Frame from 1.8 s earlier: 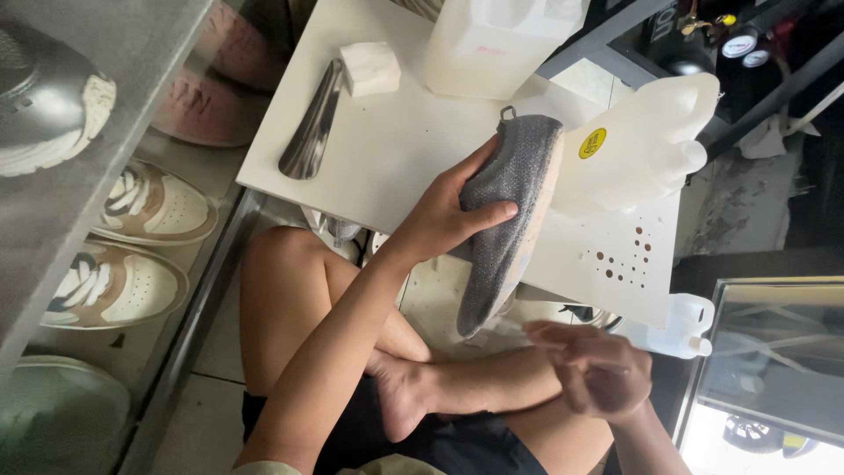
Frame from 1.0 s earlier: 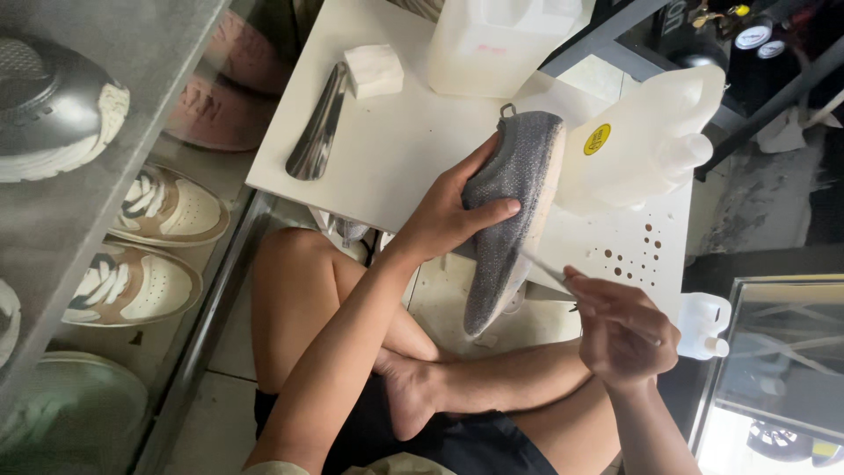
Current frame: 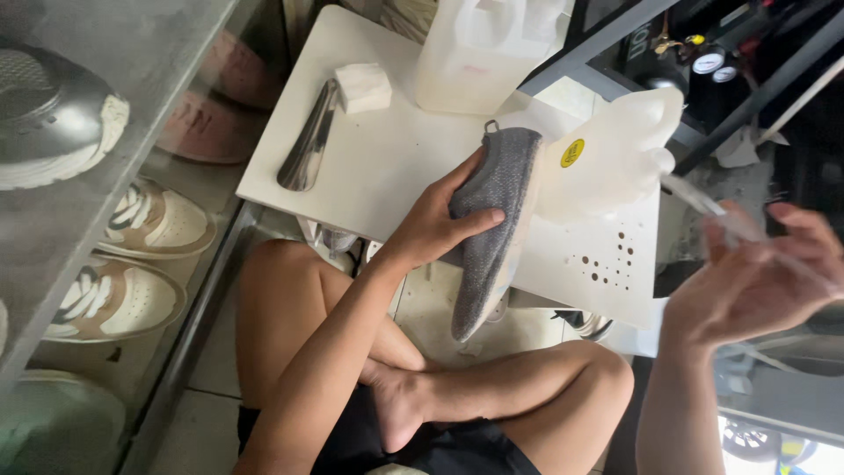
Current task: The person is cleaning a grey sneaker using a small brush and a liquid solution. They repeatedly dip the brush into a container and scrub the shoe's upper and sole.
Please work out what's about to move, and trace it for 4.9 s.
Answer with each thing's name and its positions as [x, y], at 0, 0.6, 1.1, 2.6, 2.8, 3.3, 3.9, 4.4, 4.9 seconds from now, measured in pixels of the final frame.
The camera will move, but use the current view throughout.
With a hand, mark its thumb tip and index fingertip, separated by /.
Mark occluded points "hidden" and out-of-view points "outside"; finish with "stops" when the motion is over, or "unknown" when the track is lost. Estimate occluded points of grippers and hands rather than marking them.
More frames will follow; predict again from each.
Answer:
grey knit sneaker: [496, 227] [513, 195] [504, 222] [486, 221] stops
small clear-handled brush: [745, 235] [717, 141] [696, 152] [738, 145] [778, 137] [689, 153] [633, 240] [549, 290] [555, 296]
left hand: [499, 212]/[485, 147] [503, 228]/[463, 121] [488, 193]/[503, 163] [494, 228]/[491, 180] [495, 229]/[491, 184] [497, 238]/[484, 198] [502, 240]/[490, 191] stops
right hand: [758, 235]/[798, 240] [731, 139]/[744, 116] [690, 149]/[686, 144] [717, 153]/[724, 143] [774, 136]/[788, 133] [712, 156]/[703, 154] [665, 230]/[640, 233] [570, 289]/[567, 277] [570, 296]/[575, 284]

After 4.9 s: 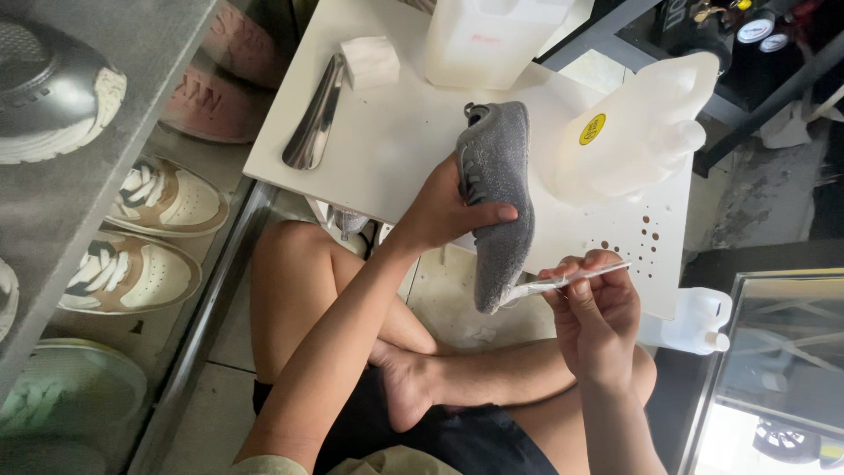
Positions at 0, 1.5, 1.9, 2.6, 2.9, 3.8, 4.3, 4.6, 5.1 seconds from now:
small clear-handled brush: [564, 280] [590, 308] [590, 300] [592, 277] [588, 264] [566, 239] [616, 226] [607, 261] [600, 296]
left hand: [511, 213]/[501, 165] [516, 210]/[506, 159] [516, 220]/[504, 163] [513, 228]/[505, 163] [514, 234]/[501, 178] [512, 245]/[506, 190] [510, 233]/[505, 181] [513, 221]/[502, 177] [517, 215]/[504, 173]
right hand: [581, 280]/[587, 267] [600, 310]/[614, 312] [603, 299]/[614, 302] [610, 274]/[611, 268] [612, 258]/[608, 256] [588, 222]/[578, 216] [636, 220]/[635, 218] [619, 264]/[631, 265] [612, 300]/[625, 299]

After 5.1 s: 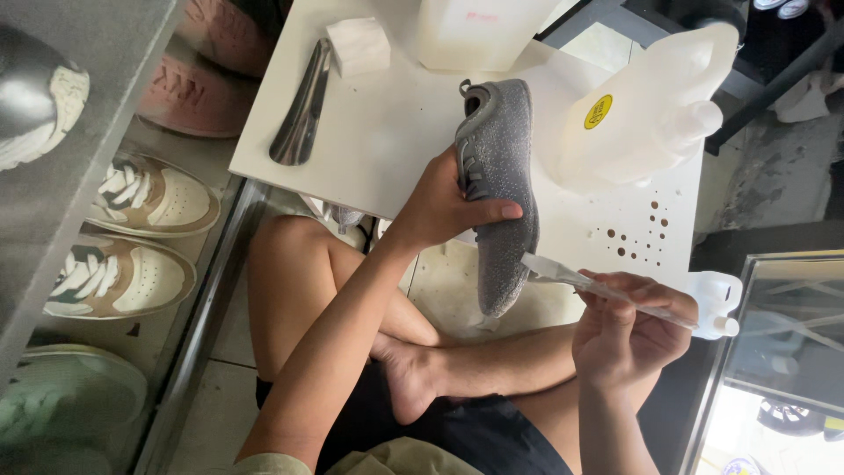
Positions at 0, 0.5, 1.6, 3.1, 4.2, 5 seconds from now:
small clear-handled brush: [607, 293] [594, 341] [599, 303] [568, 339] [840, 109] [728, 113]
right hand: [620, 298]/[634, 296] [603, 349]/[621, 341] [608, 311]/[628, 308] [570, 344]/[570, 344] outside [711, 113]/[716, 104]

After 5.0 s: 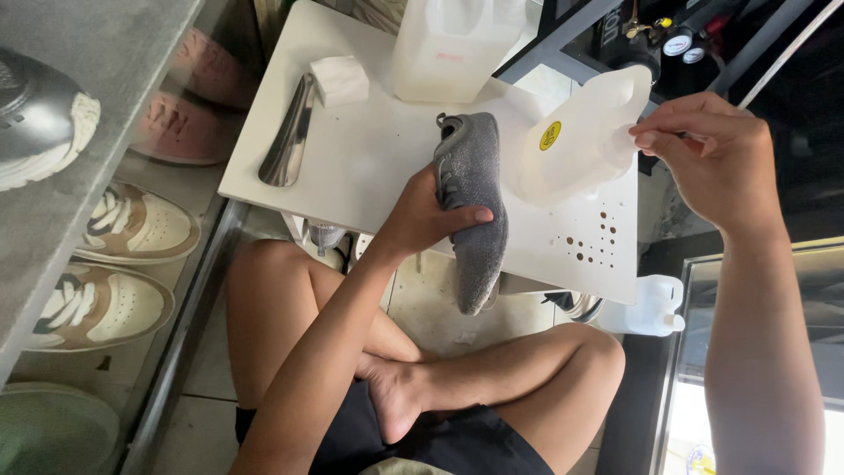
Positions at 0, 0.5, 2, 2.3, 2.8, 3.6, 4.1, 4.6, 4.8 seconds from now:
grey knit sneaker: [473, 207] [494, 206] stops
small clear-handled brush: [649, 135] [686, 120] [638, 179] [595, 250] [599, 268] [611, 306] [639, 289] [612, 301] [614, 299]
left hand: [489, 213]/[478, 174] [493, 241]/[488, 164] [492, 233]/[485, 176] [493, 241]/[487, 180] [491, 235]/[488, 171] stops
right hand: [637, 135]/[639, 128] [754, 88]/[740, 96] [660, 165]/[649, 175] [621, 237]/[611, 226] [615, 265]/[627, 255] [619, 305]/[637, 305] [663, 288]/[681, 286] [627, 304]/[641, 302] [628, 300]/[643, 295]

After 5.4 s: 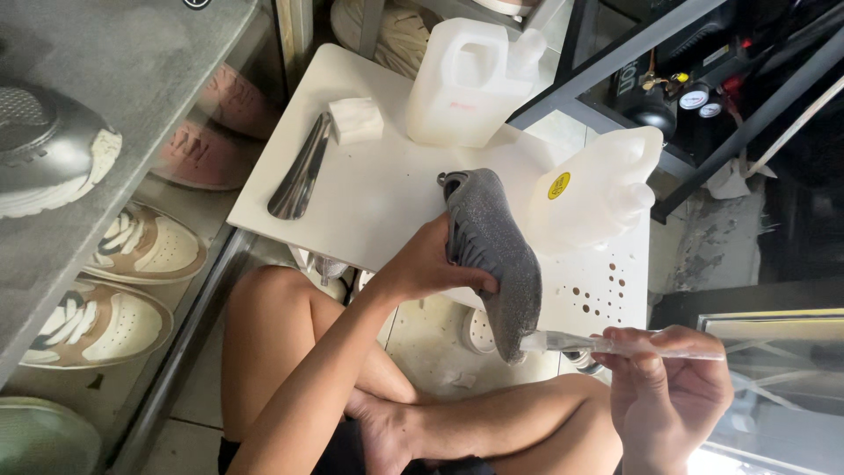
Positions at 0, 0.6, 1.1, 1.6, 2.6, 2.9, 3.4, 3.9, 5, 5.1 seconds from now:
small clear-handled brush: [620, 348] [592, 319] [590, 296] [628, 330] [596, 372] [599, 364] [600, 340] [600, 323] [608, 322] [607, 322]
left hand: [495, 285]/[492, 221] [491, 290]/[489, 228] [491, 297]/[490, 235] [490, 290]/[489, 228] [494, 291]/[492, 232] [492, 291]/[492, 226] [492, 294]/[491, 235] [491, 299]/[491, 241] [489, 298]/[490, 237] [491, 298]/[490, 234]
right hand: [640, 347]/[658, 348] [623, 313]/[615, 299] [615, 287]/[608, 279] [655, 314]/[647, 322] [619, 372]/[605, 366] [630, 366]/[610, 356] [633, 333]/[616, 336] [632, 316]/[615, 326] [639, 324]/[621, 321] [638, 325]/[620, 320]

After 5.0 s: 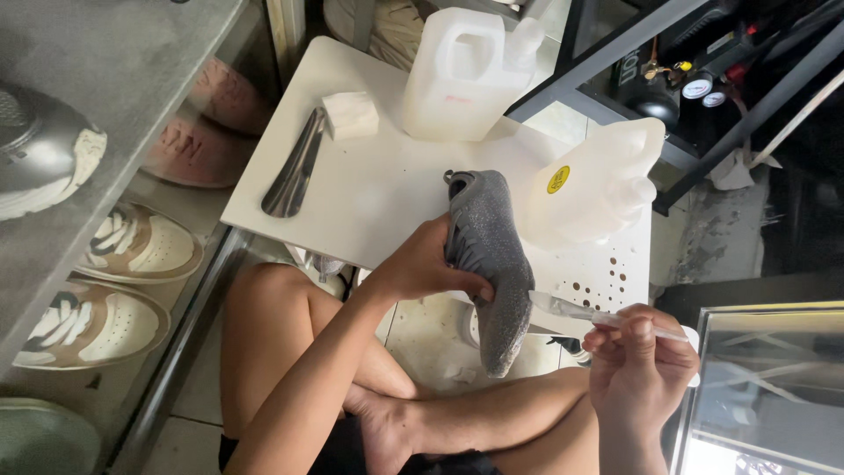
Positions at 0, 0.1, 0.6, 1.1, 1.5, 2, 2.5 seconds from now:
grey knit sneaker: [492, 268] [491, 268] [494, 268] [495, 267] [499, 262] [552, 287] [568, 289]
small clear-handled brush: [611, 319] [609, 319] [610, 327] [610, 355] [620, 355] [706, 363] [739, 381]
left hand: [489, 296]/[490, 234] [491, 296]/[490, 231] [491, 296]/[489, 232] [495, 296]/[492, 233] [500, 289]/[500, 227] [574, 308]/[538, 250] [605, 312]/[566, 236]
right hand: [642, 322]/[624, 318] [641, 323]/[623, 317] [642, 331]/[629, 332] [638, 359]/[624, 350] [644, 360]/[633, 354] [739, 371]/[714, 370] [767, 391]/[747, 384]

